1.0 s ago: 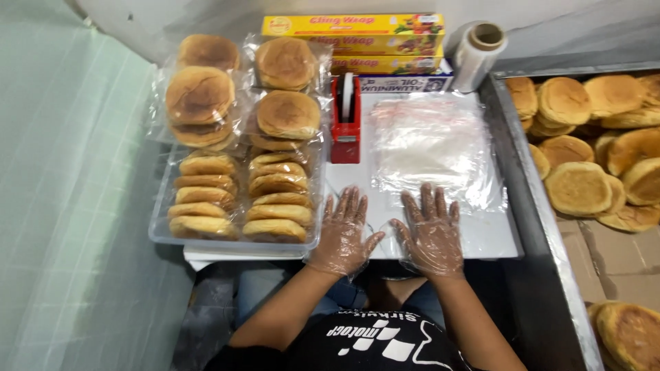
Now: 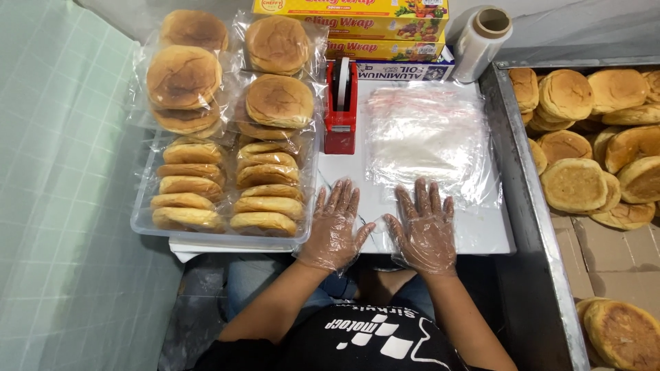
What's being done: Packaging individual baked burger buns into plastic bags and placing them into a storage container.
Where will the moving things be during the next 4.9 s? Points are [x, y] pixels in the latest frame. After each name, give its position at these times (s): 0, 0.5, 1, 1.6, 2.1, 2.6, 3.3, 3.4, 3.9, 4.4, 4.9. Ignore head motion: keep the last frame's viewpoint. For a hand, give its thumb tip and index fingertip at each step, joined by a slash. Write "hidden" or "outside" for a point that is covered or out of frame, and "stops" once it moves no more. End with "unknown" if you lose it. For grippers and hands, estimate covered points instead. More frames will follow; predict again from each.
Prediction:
clear disposable plastic gloves: hidden hidden hidden hidden [378, 239] [393, 238] [370, 235] [369, 236] [371, 249] [378, 242] [390, 257]
left hand: [376, 224]/[357, 190] [395, 269]/[392, 229] [383, 243]/[391, 223] [378, 232]/[377, 220] [358, 218]/[366, 214] [359, 217]/[367, 217] [383, 250]/[383, 236] [379, 256]/[379, 245] [387, 286]/[375, 272] [342, 232]/[353, 244] [374, 269]/[394, 239]
right hand: [382, 217]/[396, 189] [389, 216]/[394, 189] [373, 208]/[374, 188] [369, 227]/[369, 196] [371, 279]/[365, 235] [407, 270]/[405, 253] [391, 239]/[390, 234] [391, 239]/[391, 235] [401, 238]/[399, 235] [399, 242]/[411, 233] [398, 247]/[395, 246]

